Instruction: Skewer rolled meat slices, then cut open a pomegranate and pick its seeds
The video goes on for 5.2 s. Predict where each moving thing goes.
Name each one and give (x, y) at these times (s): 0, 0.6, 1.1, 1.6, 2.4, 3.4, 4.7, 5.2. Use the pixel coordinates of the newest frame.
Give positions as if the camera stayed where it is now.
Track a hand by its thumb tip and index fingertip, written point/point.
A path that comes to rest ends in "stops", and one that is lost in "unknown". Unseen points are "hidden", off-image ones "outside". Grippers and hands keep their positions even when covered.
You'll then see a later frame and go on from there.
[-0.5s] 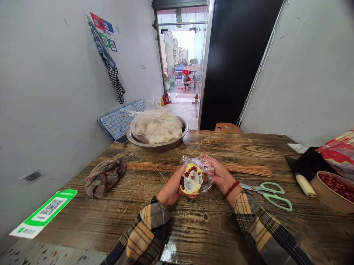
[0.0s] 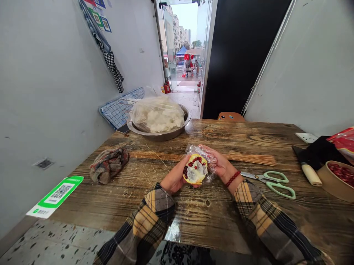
pomegranate half: (195, 170) (189, 165) (180, 156) (189, 163) (192, 165) (195, 165) (197, 175) (181, 163)
crumpled clear plastic wrap: (204, 159) (207, 162) (204, 159) (201, 156) (196, 149) stops
left hand: (191, 156)/(201, 161) (185, 154)/(200, 161) (174, 149)/(189, 148) (181, 152)/(195, 153) (185, 154)/(196, 156) (187, 155)/(198, 155) (193, 158)/(203, 163) (175, 149)/(191, 154)
right hand: (201, 149)/(199, 148) (213, 148)/(210, 146) (212, 146)/(208, 139) (204, 148)/(200, 149) (198, 146)/(197, 136) (201, 162)/(196, 160) (217, 150)/(215, 152) (206, 164)/(206, 166)

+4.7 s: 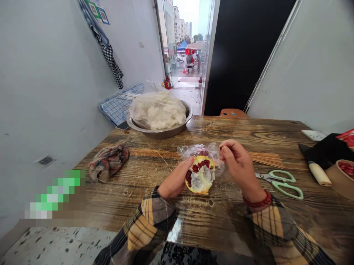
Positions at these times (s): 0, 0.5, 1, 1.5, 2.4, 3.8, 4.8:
pomegranate half: (200, 175) (184, 162) (194, 161) (203, 162) (197, 158) (200, 164) (197, 161)
left hand: (196, 157)/(207, 162) (177, 147)/(194, 153) (184, 150)/(197, 149) (195, 156)/(201, 147) (186, 152)/(197, 147) (191, 156)/(198, 149) (189, 154)/(196, 147)
right hand: (222, 148)/(220, 151) (210, 163)/(210, 165) (213, 159)/(207, 151) (212, 157)/(208, 152) (219, 158)/(216, 164) (212, 161)/(211, 162) (210, 168)/(210, 169)

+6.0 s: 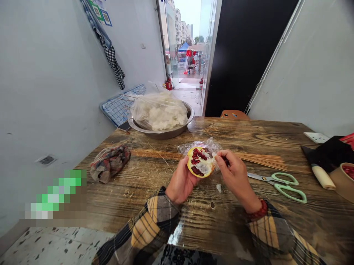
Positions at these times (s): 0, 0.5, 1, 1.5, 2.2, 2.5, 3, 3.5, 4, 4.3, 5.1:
pomegranate half: (200, 162) (176, 149) (176, 146) (185, 158) (195, 158) (204, 158) (209, 159) (208, 160) (205, 163) (209, 160) (207, 163)
left hand: (190, 156)/(200, 151) (171, 147)/(179, 140) (171, 143)/(181, 137) (175, 150)/(188, 147) (182, 152)/(201, 150) (190, 155)/(205, 154) (210, 173)/(207, 153) (211, 175)/(209, 156) (205, 179)/(206, 159) (202, 168)/(206, 166) (208, 172)/(207, 161)
right hand: (216, 157)/(215, 161) (204, 155)/(202, 158) (202, 153)/(195, 148) (203, 189)/(202, 190) (200, 179)/(203, 147) (206, 176)/(210, 143) (213, 175)/(216, 142) (213, 175)/(216, 145) (207, 178)/(210, 149) (213, 169)/(214, 148) (211, 174)/(213, 148)

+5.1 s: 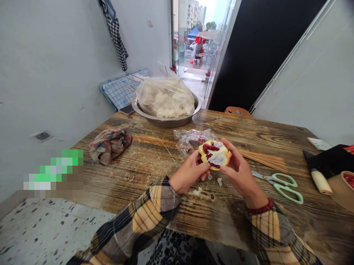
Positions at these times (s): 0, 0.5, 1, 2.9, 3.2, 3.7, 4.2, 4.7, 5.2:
pomegranate half: (215, 155) (216, 153) (221, 161) (234, 146) (232, 149) (237, 147) (242, 143) (250, 140) (246, 143)
crumpled clear plastic wrap: (191, 141) (191, 141) (191, 141) (207, 141) (208, 142) (206, 133) (211, 127) (207, 134) (210, 136)
left hand: (215, 165)/(213, 154) (208, 156)/(210, 158) (214, 159)/(216, 161) (195, 130)/(204, 134) (199, 133)/(204, 135) (196, 137)/(199, 120) (204, 137)/(208, 136) (199, 150)/(198, 136) (206, 149)/(203, 143)
right hand: (218, 167)/(222, 141) (222, 163)/(224, 139) (249, 154)/(231, 140) (245, 149)/(237, 142) (243, 151)/(236, 143) (249, 149)/(240, 142) (254, 147)/(244, 141) (264, 141)/(250, 138) (262, 142)/(246, 137)

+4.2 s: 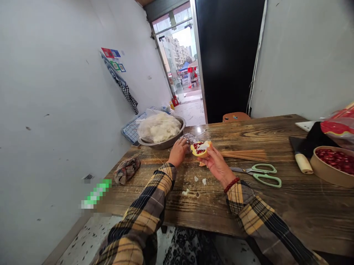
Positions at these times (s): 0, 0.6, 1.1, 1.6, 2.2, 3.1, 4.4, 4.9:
pomegranate half: (201, 149) (212, 145) (208, 148) (204, 152) (199, 161) (210, 163) (212, 169) (213, 167)
crumpled clear plastic wrap: (189, 142) (189, 148) (186, 149) (186, 154) (185, 159) (176, 160) stops
left hand: (187, 151)/(191, 149) (186, 162)/(184, 151) (186, 160)/(185, 156) unknown
right hand: (206, 150)/(204, 147) (220, 143)/(214, 143) (216, 144)/(209, 144) (215, 145)/(205, 146) (203, 155)/(200, 154) (218, 148)/(205, 157) (215, 153)/(209, 159) (218, 152)/(208, 159)

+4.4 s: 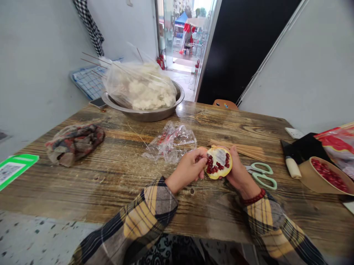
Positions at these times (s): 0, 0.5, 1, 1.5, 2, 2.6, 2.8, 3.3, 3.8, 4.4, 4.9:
pomegranate half: (218, 163) (219, 160) (218, 161) (217, 163) (215, 166) (218, 162) (218, 162) (218, 161) (217, 162) (223, 156) (220, 158)
left hand: (210, 159)/(208, 163) (208, 153)/(206, 157) (212, 156)/(205, 157) (212, 156)/(204, 158) (205, 160)/(205, 161) (217, 166)/(209, 160) (214, 163)/(211, 159) (213, 158)/(210, 161) (208, 165)/(212, 163) (215, 162)/(215, 158) (214, 167)/(217, 159)
right hand: (230, 145)/(213, 149) (232, 144)/(213, 148) (232, 144)/(213, 147) (230, 145)/(212, 148) (227, 147)/(209, 152) (231, 145)/(211, 149) (231, 145)/(213, 149) (232, 145)/(214, 147) (228, 147)/(216, 147) (237, 142)/(217, 145) (234, 143)/(214, 148)

